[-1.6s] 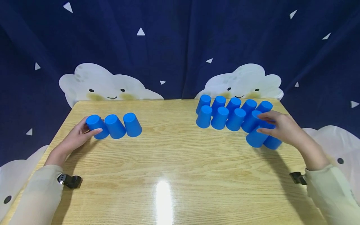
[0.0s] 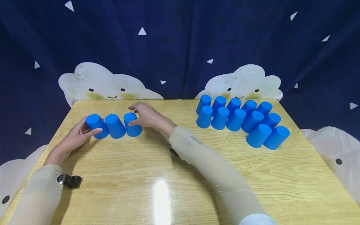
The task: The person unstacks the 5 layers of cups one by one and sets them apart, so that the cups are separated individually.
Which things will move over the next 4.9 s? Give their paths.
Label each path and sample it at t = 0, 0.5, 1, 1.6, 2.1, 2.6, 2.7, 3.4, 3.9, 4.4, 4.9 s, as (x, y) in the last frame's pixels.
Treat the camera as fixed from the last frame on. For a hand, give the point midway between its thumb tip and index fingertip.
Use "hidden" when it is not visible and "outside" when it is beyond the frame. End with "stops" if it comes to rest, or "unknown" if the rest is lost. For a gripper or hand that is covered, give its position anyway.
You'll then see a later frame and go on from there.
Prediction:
blue plastic cup: (132, 125) (137, 127) (167, 127) (217, 129) (238, 132) (242, 134) stops
blue plastic cup: (115, 126) (115, 126) (115, 126) (115, 126) (115, 126) (115, 126) (115, 126) (115, 126) (115, 126) (115, 126) (122, 127)
right hand: (130, 116) (133, 121) (165, 120) (217, 122) (238, 126) (242, 127) (242, 127) (191, 122) (138, 116) (110, 119) (117, 121)

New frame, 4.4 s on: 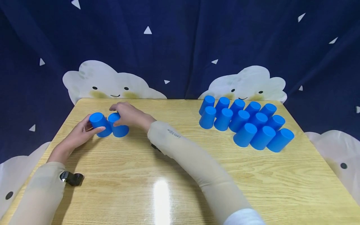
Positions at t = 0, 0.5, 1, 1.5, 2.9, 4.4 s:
blue plastic cup: (118, 125) (125, 126) (167, 125) (206, 127) (228, 133) hidden
right hand: (114, 117) (121, 120) (165, 120) (205, 121) (228, 129) unknown

